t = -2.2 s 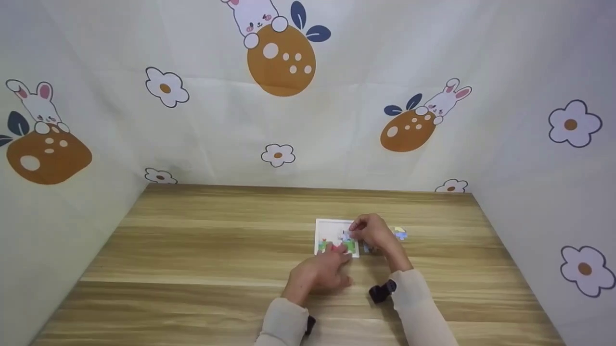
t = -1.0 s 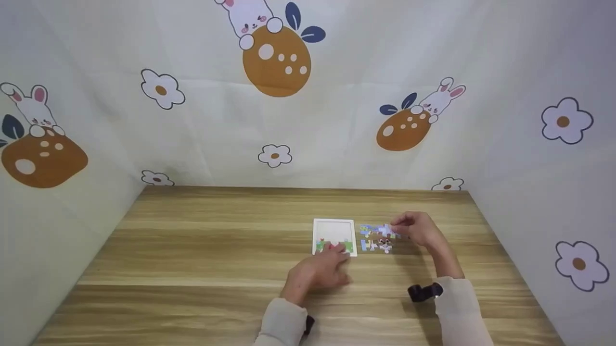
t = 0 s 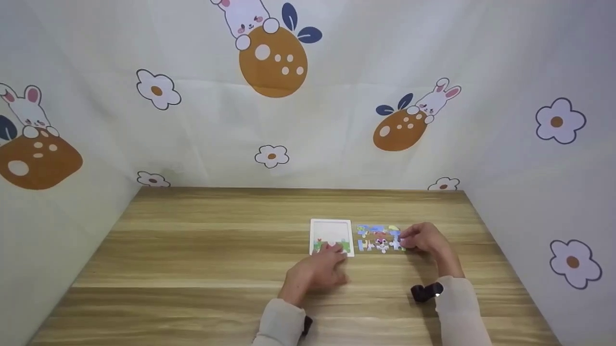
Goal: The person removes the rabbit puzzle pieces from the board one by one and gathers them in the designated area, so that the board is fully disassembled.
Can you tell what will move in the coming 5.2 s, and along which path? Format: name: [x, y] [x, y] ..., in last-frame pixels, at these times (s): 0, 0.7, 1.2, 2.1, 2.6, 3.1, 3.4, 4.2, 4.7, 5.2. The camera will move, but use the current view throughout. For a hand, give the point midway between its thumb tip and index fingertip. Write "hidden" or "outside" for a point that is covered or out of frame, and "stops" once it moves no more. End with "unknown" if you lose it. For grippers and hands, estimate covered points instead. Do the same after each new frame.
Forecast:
green corner puzzle piece with orange detail: [319, 246] [319, 246] [319, 246] [319, 246] [319, 246] [319, 246] [318, 244] [364, 230] [367, 259] [364, 261]
right hand: [397, 245] [385, 237] [358, 229] [320, 235] [316, 242] [317, 243] [318, 240] [366, 227] [365, 251] [364, 256]

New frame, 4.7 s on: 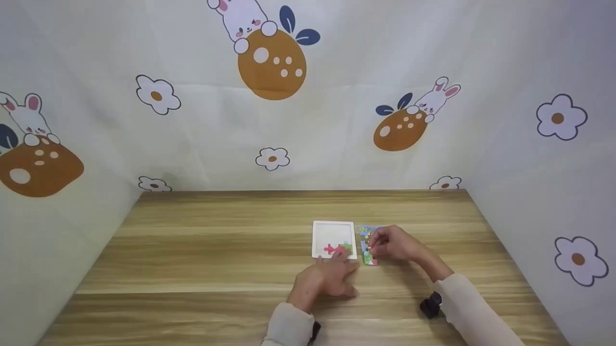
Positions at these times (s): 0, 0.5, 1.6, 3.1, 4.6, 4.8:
red puzzle piece: [334, 250] [334, 250] [334, 250] [333, 250] [383, 260] [382, 260]
right hand: [368, 252] [367, 257] [349, 244] [334, 249] [384, 257] [384, 257]

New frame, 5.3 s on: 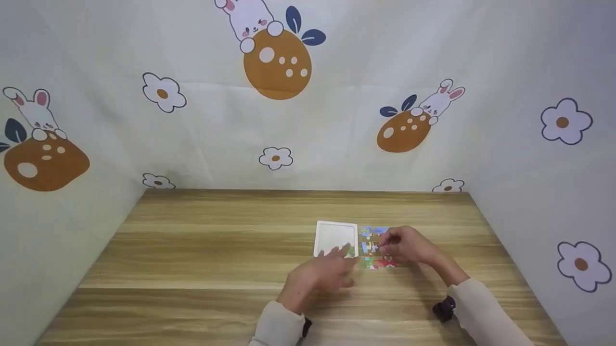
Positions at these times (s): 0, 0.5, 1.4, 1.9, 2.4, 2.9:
green corner puzzle piece with red edge: [350, 251] [350, 251] [347, 248] [347, 246] [365, 238] [393, 252]
left hand: [353, 273] [329, 269] [323, 275] stops
right hand: [377, 252] [355, 245] [344, 249] [344, 246] [364, 238] [389, 246]

